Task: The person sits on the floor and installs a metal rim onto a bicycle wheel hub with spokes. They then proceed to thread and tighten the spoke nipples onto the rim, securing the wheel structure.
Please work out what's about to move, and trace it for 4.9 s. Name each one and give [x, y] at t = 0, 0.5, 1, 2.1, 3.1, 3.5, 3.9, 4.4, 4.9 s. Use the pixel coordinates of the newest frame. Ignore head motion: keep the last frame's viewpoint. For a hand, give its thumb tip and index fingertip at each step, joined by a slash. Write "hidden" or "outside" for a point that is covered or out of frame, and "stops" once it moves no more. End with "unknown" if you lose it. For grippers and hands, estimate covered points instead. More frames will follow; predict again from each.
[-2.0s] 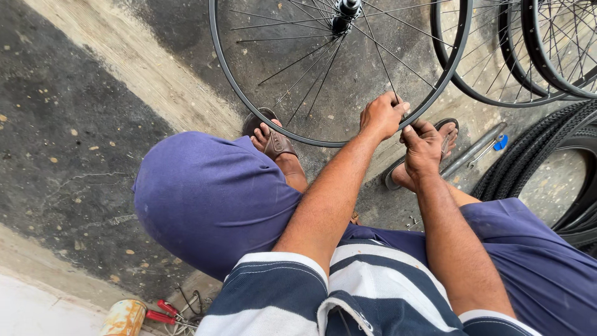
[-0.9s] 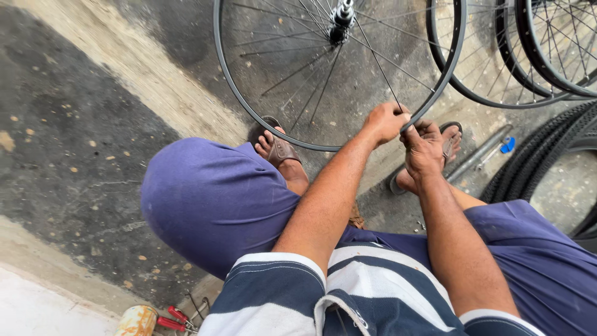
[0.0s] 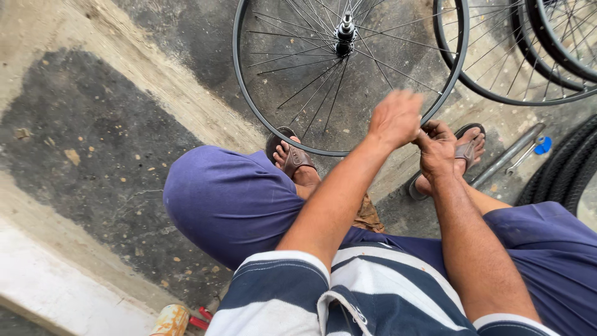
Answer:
black bicycle wheel with partly laced spokes: [346, 39] [344, 42] [346, 45] [350, 41] [353, 40] [357, 47] stops
left hand: [420, 121]/[413, 111] [413, 130]/[418, 117] [411, 129]/[417, 117] [414, 124]/[411, 122] [419, 122]/[414, 120] [421, 127]/[416, 123] stops

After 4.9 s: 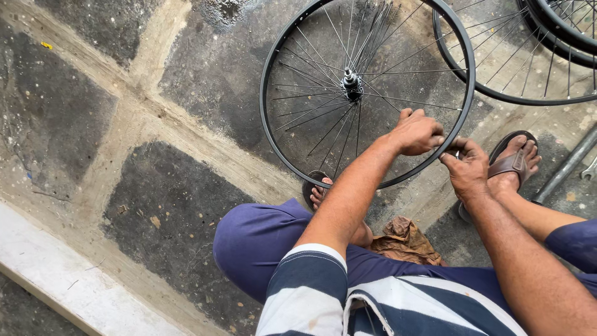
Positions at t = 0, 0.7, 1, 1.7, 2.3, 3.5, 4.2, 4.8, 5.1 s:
black bicycle wheel with partly laced spokes: [360, 88] [362, 86] [355, 88] [353, 88] [351, 110] [341, 102] [345, 104] [349, 100] [354, 101]
left hand: [442, 141]/[438, 141] [428, 116]/[412, 118] [358, 126]/[337, 118] [394, 113]/[384, 112] [381, 121]/[367, 108] [329, 107]/[322, 109] [322, 116]/[319, 120] [397, 123]/[402, 129] [420, 140]/[420, 143]
right hand: [441, 153]/[448, 141] [445, 138]/[449, 140] [428, 140]/[449, 130] [421, 144]/[436, 134] [435, 146]/[441, 136] [416, 149]/[421, 153] [421, 151]/[418, 162] [415, 152]/[413, 156] [455, 156]/[452, 147]

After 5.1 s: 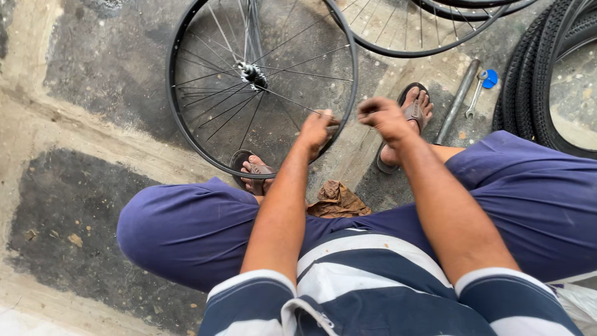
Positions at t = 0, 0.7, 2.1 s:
left hand: [329, 109]/[330, 112] [346, 99]/[350, 106] [342, 89]/[348, 98]
right hand: [360, 118]/[356, 110] [375, 97]/[374, 94] [360, 104]/[360, 98]

